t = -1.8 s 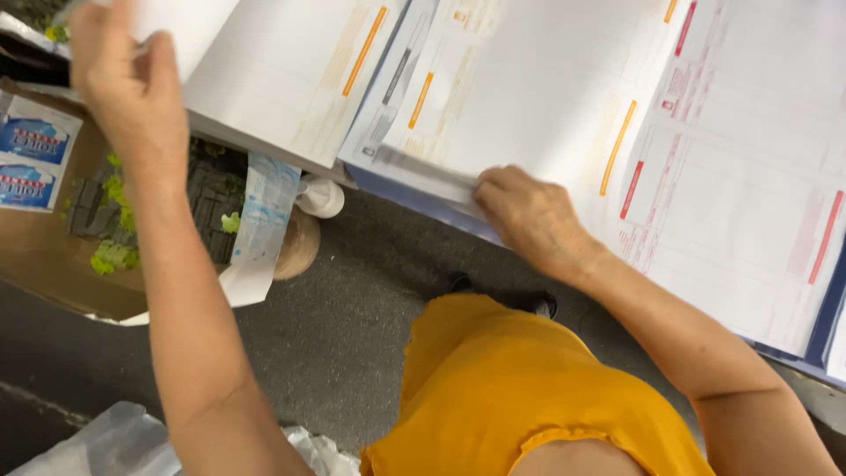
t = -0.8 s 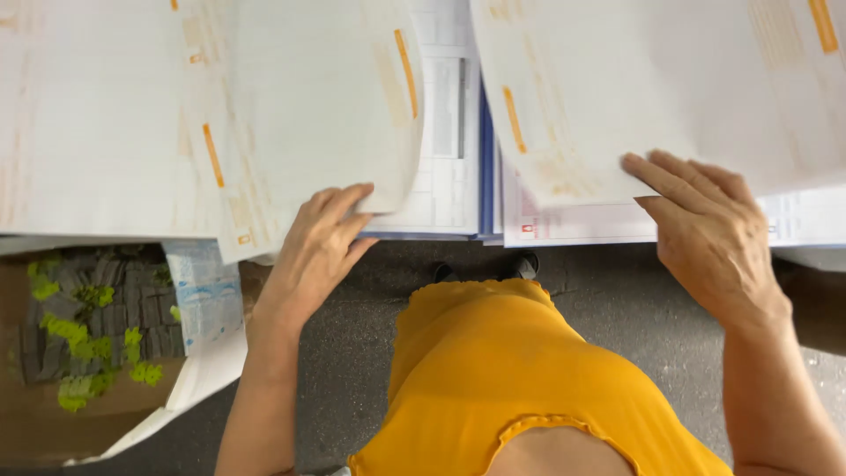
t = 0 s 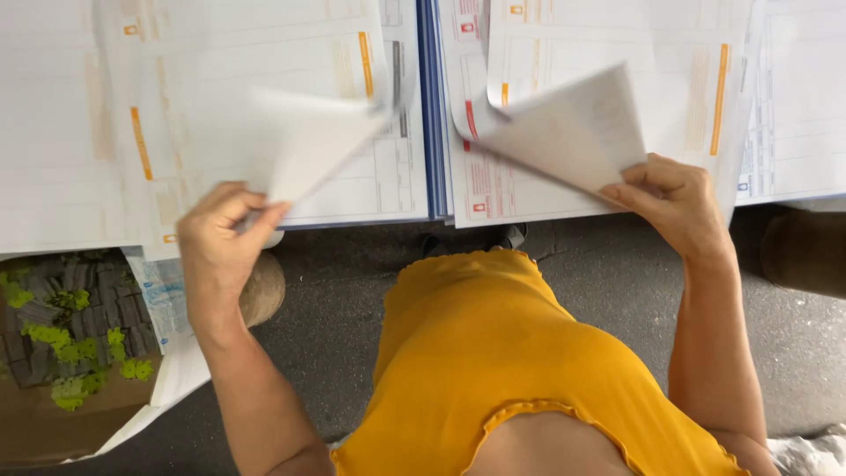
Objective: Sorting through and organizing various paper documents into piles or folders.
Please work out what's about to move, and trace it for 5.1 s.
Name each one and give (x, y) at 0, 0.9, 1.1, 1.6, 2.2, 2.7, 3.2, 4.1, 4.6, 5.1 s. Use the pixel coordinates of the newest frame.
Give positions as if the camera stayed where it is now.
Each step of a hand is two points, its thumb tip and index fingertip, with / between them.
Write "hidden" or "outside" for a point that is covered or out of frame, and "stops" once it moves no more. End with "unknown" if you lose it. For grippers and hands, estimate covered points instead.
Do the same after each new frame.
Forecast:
orange-topped bundle of forms: (608, 93) outside (808, 55) (809, 50) (796, 31) (819, 3) outside outside outside hidden
orange-topped bundle of forms: (251, 106) (549, 68) (547, 66) (521, 76) outside outside outside (736, 51) (781, 8) outside
left hand: (288, 213)/(281, 210) (576, 208)/(586, 183) (554, 202)/(550, 195) (507, 179)/(491, 180) (513, 117)/(507, 51) (584, 67)/(617, 18) (702, 145)/(726, 146) (717, 199)/(715, 187) (737, 113)/(727, 84) outside
right hand: (608, 196)/(612, 188) outside/(838, 180) (778, 211)/(807, 199) (813, 187)/(816, 177) (829, 165)/(838, 163) outside outside outside outside outside

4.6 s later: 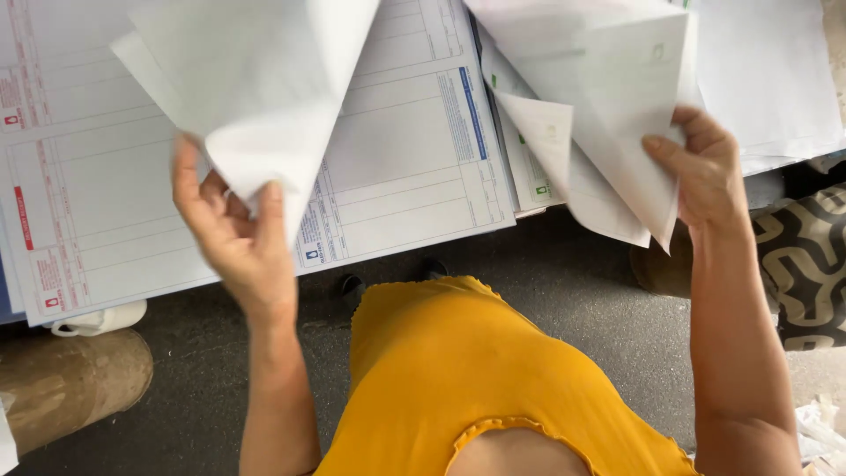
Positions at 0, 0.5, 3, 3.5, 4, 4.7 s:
orange-topped bundle of forms: (601, 93) hidden hidden hidden hidden (529, 199)
orange-topped bundle of forms: (258, 86) (488, 89) hidden hidden hidden hidden
orange-topped bundle of forms: hidden hidden outside outside outside (154, 212)
left hand: (275, 175)/(240, 153) (507, 183)/(516, 179) outside outside outside (233, 341)/(232, 325)
right hand: (646, 141)/(653, 117) (710, 71)/(703, 17) unknown

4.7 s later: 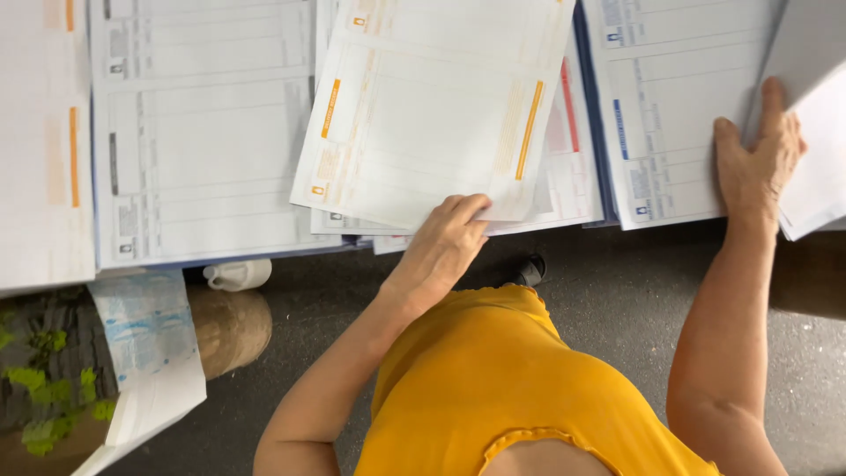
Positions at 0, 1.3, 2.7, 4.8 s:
orange-topped bundle of forms: (813, 119) outside hidden outside
orange-topped bundle of forms: (436, 99) (580, 99) (684, 155) hidden
left hand: (487, 242)/(487, 226) (658, 215)/(680, 201) (781, 199)/(807, 184) (621, 215)/(628, 164)
right hand: (720, 130)/(773, 86) outside unknown

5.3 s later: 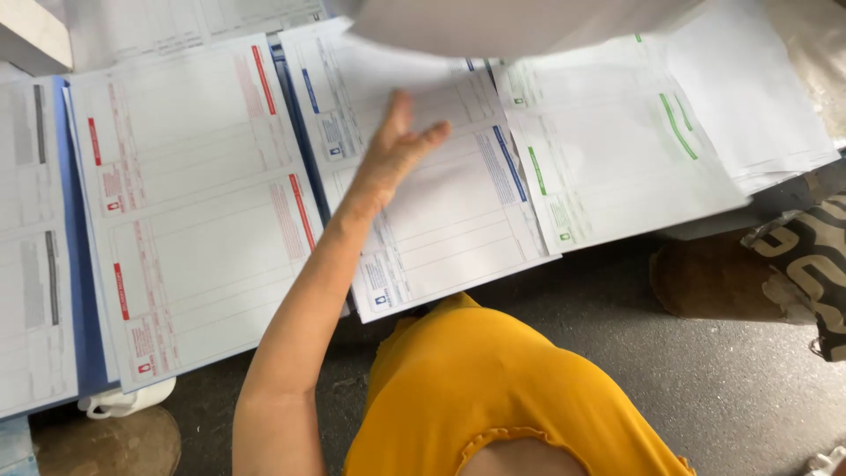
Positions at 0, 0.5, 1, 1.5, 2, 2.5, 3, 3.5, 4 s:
orange-topped bundle of forms: (557, 87) (483, 81) (459, 100) (460, 105) (410, 97) (418, 113) (630, 127) (730, 139) (688, 125)
left hand: (443, 130)/(412, 86) (285, 59)/(243, 13) (287, 104)/(256, 77) (289, 156)/(227, 114) (231, 104)/(113, 52) (252, 141)/(141, 90) (467, 255)/(480, 240) (568, 289)/(574, 260) (438, 275)/(424, 248)

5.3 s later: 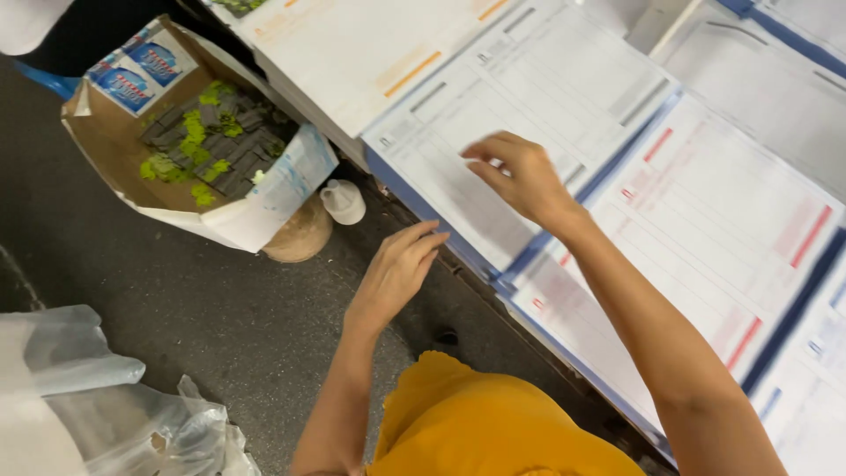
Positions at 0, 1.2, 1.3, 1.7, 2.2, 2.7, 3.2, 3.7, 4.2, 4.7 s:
orange-topped bundle of forms: (364, 46) outside (415, 16) (540, 92) (575, 124) (803, 150) (816, 342) (801, 332) outside outside
orange-topped bundle of forms: hidden (336, 38) (336, 38) (356, 24) (361, 10) (483, 81) (563, 136) (546, 130) (604, 98) (618, 215)
left hand: (437, 255)/(446, 236) (300, 90)/(321, 61) (306, 91)/(326, 74) (310, 91)/(313, 81) (297, 49)/(285, 45) (469, 197)/(486, 198) (505, 255)/(511, 253) (487, 225)/(479, 218) (545, 195)/(558, 172) (565, 328)/(574, 324)
right hand: (473, 168)/(468, 160) outside (430, 10)/outside (453, 216)/(463, 189) (485, 205)/(499, 213) (759, 235)/(760, 201) (663, 443)/(675, 433) (676, 429)/(684, 430) outside outside

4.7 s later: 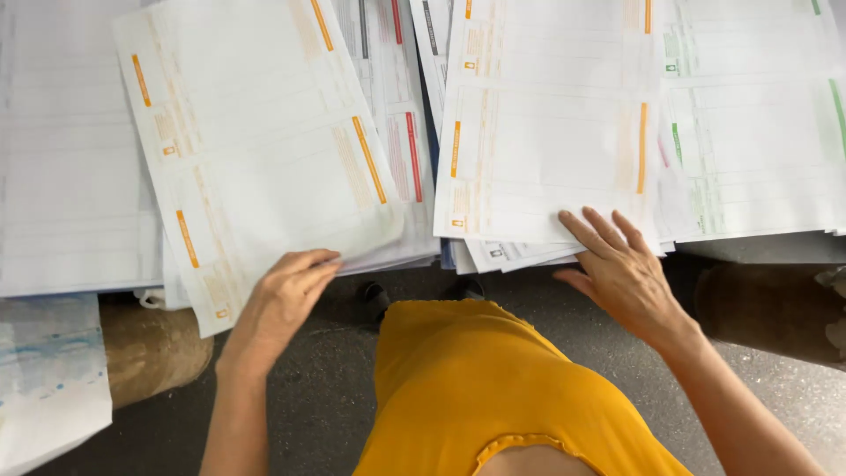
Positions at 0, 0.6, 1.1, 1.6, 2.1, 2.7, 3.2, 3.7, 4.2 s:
orange-topped bundle of forms: (555, 119) (548, 116) (545, 117) (646, 111) (735, 143) (778, 145) (741, 117) (700, 85) (723, 58)
orange-topped bundle of forms: (258, 152) (248, 145) (262, 135) (356, 137) (466, 129) (462, 63) (624, 115) (594, 176) (594, 138)
left hand: (333, 279)/(339, 266) (227, 241)/(221, 236) (302, 226)/(278, 189) (425, 229)/(455, 209) (501, 248)/(500, 242) (447, 168)/(437, 129) (663, 201)/(667, 202) (697, 224)/(696, 223) (740, 176)/(715, 187)
right hand: (562, 274)/(580, 258) (564, 257)/(576, 245) (563, 242)/(580, 238) (727, 113)/(729, 77) (764, 213)/(751, 233) (815, 198)/(832, 175) unknown

